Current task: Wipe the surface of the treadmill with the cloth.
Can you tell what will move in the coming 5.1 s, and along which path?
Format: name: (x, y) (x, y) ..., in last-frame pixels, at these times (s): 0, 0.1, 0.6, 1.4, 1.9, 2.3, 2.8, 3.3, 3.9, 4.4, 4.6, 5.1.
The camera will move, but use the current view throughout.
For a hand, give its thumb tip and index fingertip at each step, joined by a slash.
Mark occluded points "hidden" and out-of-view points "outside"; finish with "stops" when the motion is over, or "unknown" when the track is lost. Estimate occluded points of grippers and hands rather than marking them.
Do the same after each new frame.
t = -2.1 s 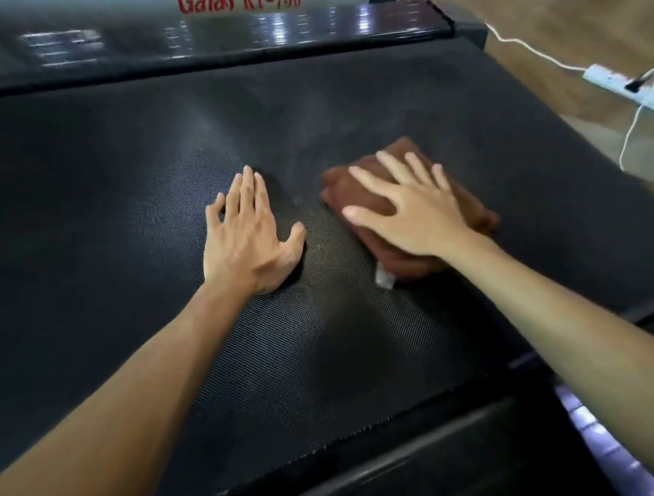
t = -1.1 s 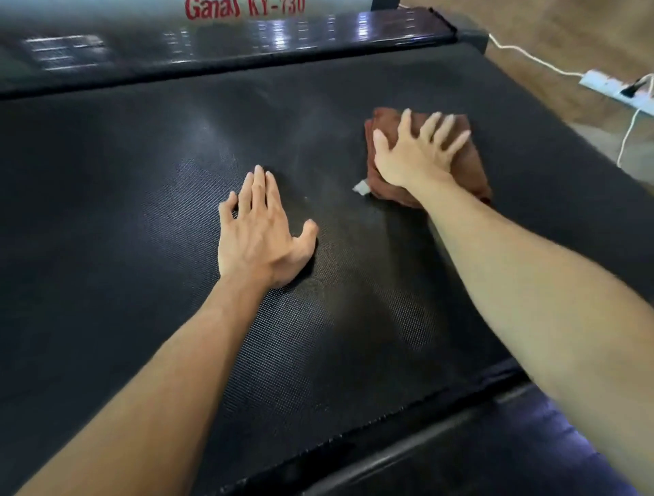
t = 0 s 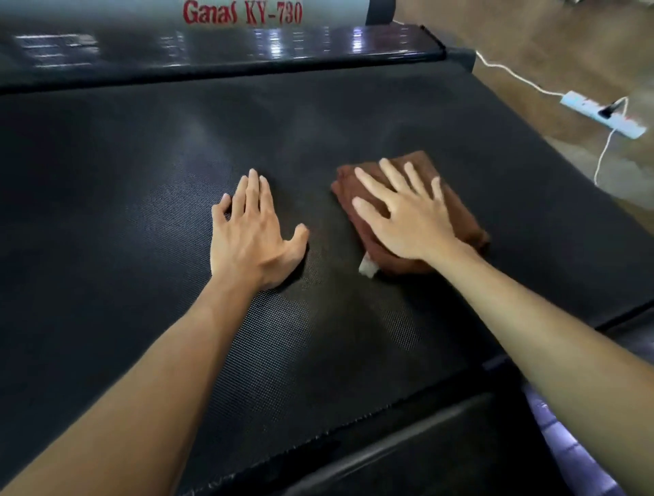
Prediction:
brown cloth: (407, 213) (429, 182) (392, 167) (319, 190) (329, 204) (379, 178) (357, 158) (372, 128) (312, 100) (284, 102) (333, 111) (350, 111)
left hand: (303, 222)/(258, 177) (302, 222)/(257, 177) (303, 222)/(257, 176) (169, 287)/(125, 229) (244, 251)/(199, 199) (272, 170)/(233, 139) (265, 172)/(228, 134) stops
right hand: (361, 195)/(362, 163) (385, 156)/(397, 137) (343, 148)/(352, 126) (261, 174)/(271, 149) (272, 197)/(277, 165) (331, 167)/(335, 141) (316, 160)/(317, 133) (334, 124)/(342, 104) (267, 84)/(282, 72) (241, 95)/(247, 80) (297, 114)/(296, 95) (313, 111)/(314, 90)

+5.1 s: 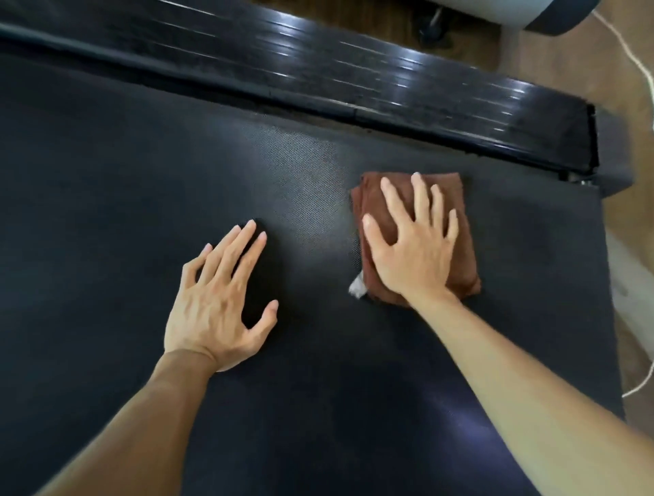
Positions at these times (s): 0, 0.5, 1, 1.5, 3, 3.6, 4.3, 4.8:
brown cloth: (415, 238) (425, 241) (429, 277) (428, 309) (248, 298) (256, 372) (288, 397) (327, 394)
left hand: (272, 300)/(256, 233) (275, 298)/(263, 235) (282, 307)/(264, 242) (344, 385)/(333, 314) (309, 302)/(285, 248) (310, 387)/(303, 319) (319, 421)/(314, 334) (351, 425)/(327, 331)
right hand: (372, 219)/(390, 183) (378, 223)/(399, 186) (377, 263)/(400, 221) (376, 301)/(397, 254) (409, 379)/(416, 337) (386, 406)/(391, 339) (346, 391)/(348, 341) (369, 382)/(368, 334)

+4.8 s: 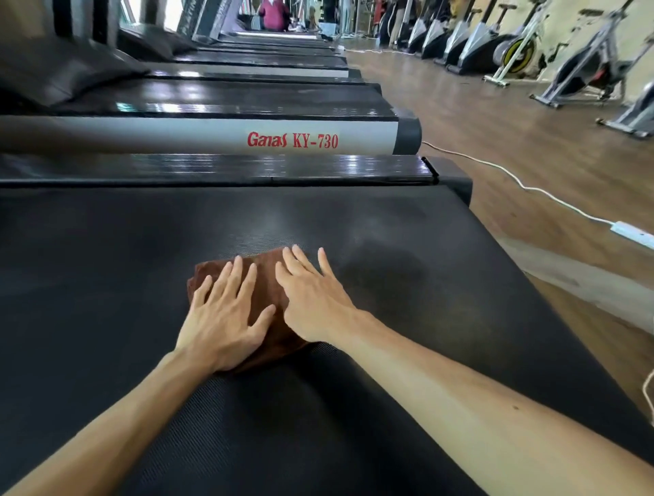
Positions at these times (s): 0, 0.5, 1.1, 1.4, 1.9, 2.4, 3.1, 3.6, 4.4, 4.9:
brown cloth: (255, 309) (331, 299) (395, 272) (436, 280) (461, 347) (532, 422) (449, 331) (457, 340) (394, 251) (422, 266)
left hand: (268, 304)/(250, 259) (310, 297)/(302, 256) (311, 300)/(303, 261) (337, 320)/(334, 280) (348, 327)/(337, 282) (350, 328)/(335, 282) (350, 329)/(336, 283) (339, 268)/(322, 242) (329, 256)/(308, 230) (331, 257)/(310, 231)
right hand: (290, 295)/(280, 254) (351, 282)/(347, 253) (347, 257)/(367, 231) (385, 261)/(404, 240) (405, 329)/(416, 286) (462, 396)/(468, 336) (399, 318)/(408, 279) (404, 328)/(407, 285) (364, 242)/(364, 223) (387, 257)/(386, 233)

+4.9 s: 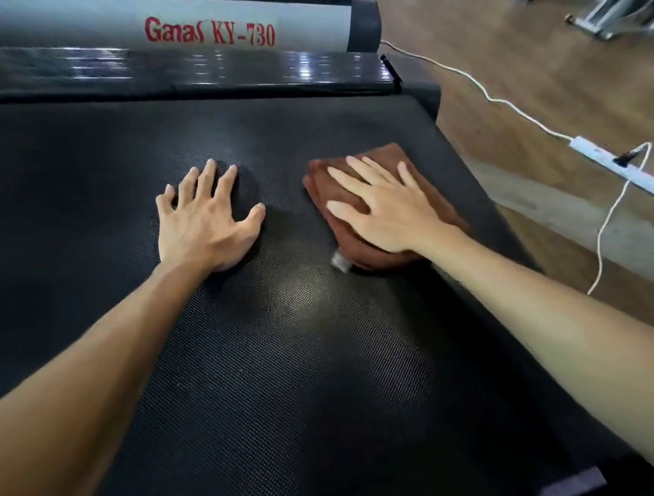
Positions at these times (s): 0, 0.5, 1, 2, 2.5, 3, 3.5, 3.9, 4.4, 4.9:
brown cloth: (380, 207) (337, 158) (363, 126) (366, 141) (377, 213) (439, 232) (476, 271) (438, 362) (190, 244) (272, 326)
left hand: (262, 203)/(230, 166) (258, 202)/(223, 164) (259, 201)/(223, 164) (261, 202)/(226, 164) (262, 202)/(226, 163) (260, 202)/(224, 164) (280, 287)/(249, 228) (450, 349)/(441, 284) (230, 236)/(211, 194) (311, 336)/(263, 248)
right hand: (335, 198)/(334, 165) (307, 152)/(302, 133) (327, 116)/(333, 104) (326, 137)/(334, 118) (336, 214)/(336, 177) (394, 225)/(398, 191) (423, 259)/(429, 220) (511, 287)/(510, 225) (421, 279)/(396, 251) (305, 300)/(295, 252)

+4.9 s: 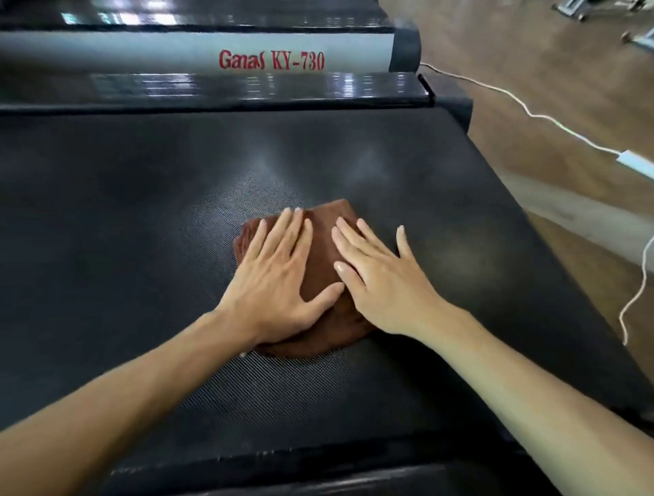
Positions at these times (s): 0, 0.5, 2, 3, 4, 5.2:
brown cloth: (311, 278) (366, 289) (568, 310) (461, 154) (397, 220) (322, 265)
left hand: (341, 284)/(307, 219) (350, 296)/(324, 219) (379, 251)/(364, 203) (369, 227)/(352, 178) (358, 210)/(343, 169) (366, 282)/(360, 227)
right hand: (338, 258)/(332, 224) (389, 259)/(383, 219) (531, 261)/(581, 256) (434, 144)/(456, 129) (366, 202)/(373, 174) (421, 204)/(415, 182)

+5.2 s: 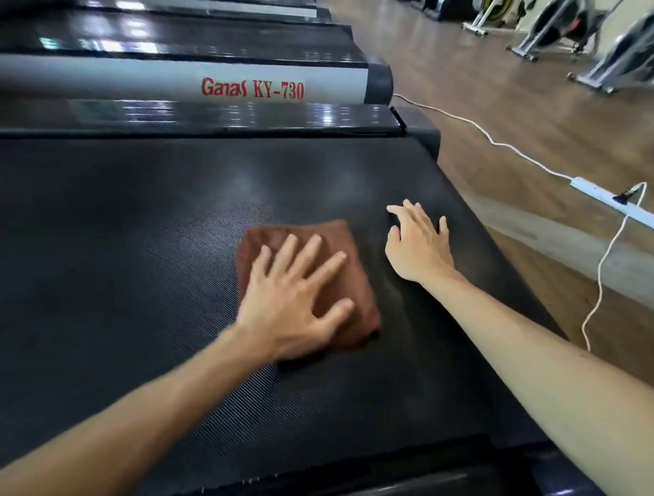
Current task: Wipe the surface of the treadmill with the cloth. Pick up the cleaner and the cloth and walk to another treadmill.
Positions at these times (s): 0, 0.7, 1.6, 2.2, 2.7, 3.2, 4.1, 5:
brown cloth: (305, 286) (300, 278) (387, 275) (345, 240) (268, 304) (93, 287) (45, 332) hidden
left hand: (347, 302)/(340, 250) (297, 282)/(279, 234) (382, 296)/(362, 238) (251, 275)/(235, 237) (143, 314)/(129, 264) outside outside unknown
right hand: (397, 227)/(391, 206) (323, 253)/(329, 219) (398, 246)/(424, 222) (301, 235)/(310, 204) (206, 329)/(225, 262) outside/(28, 261) outside unknown

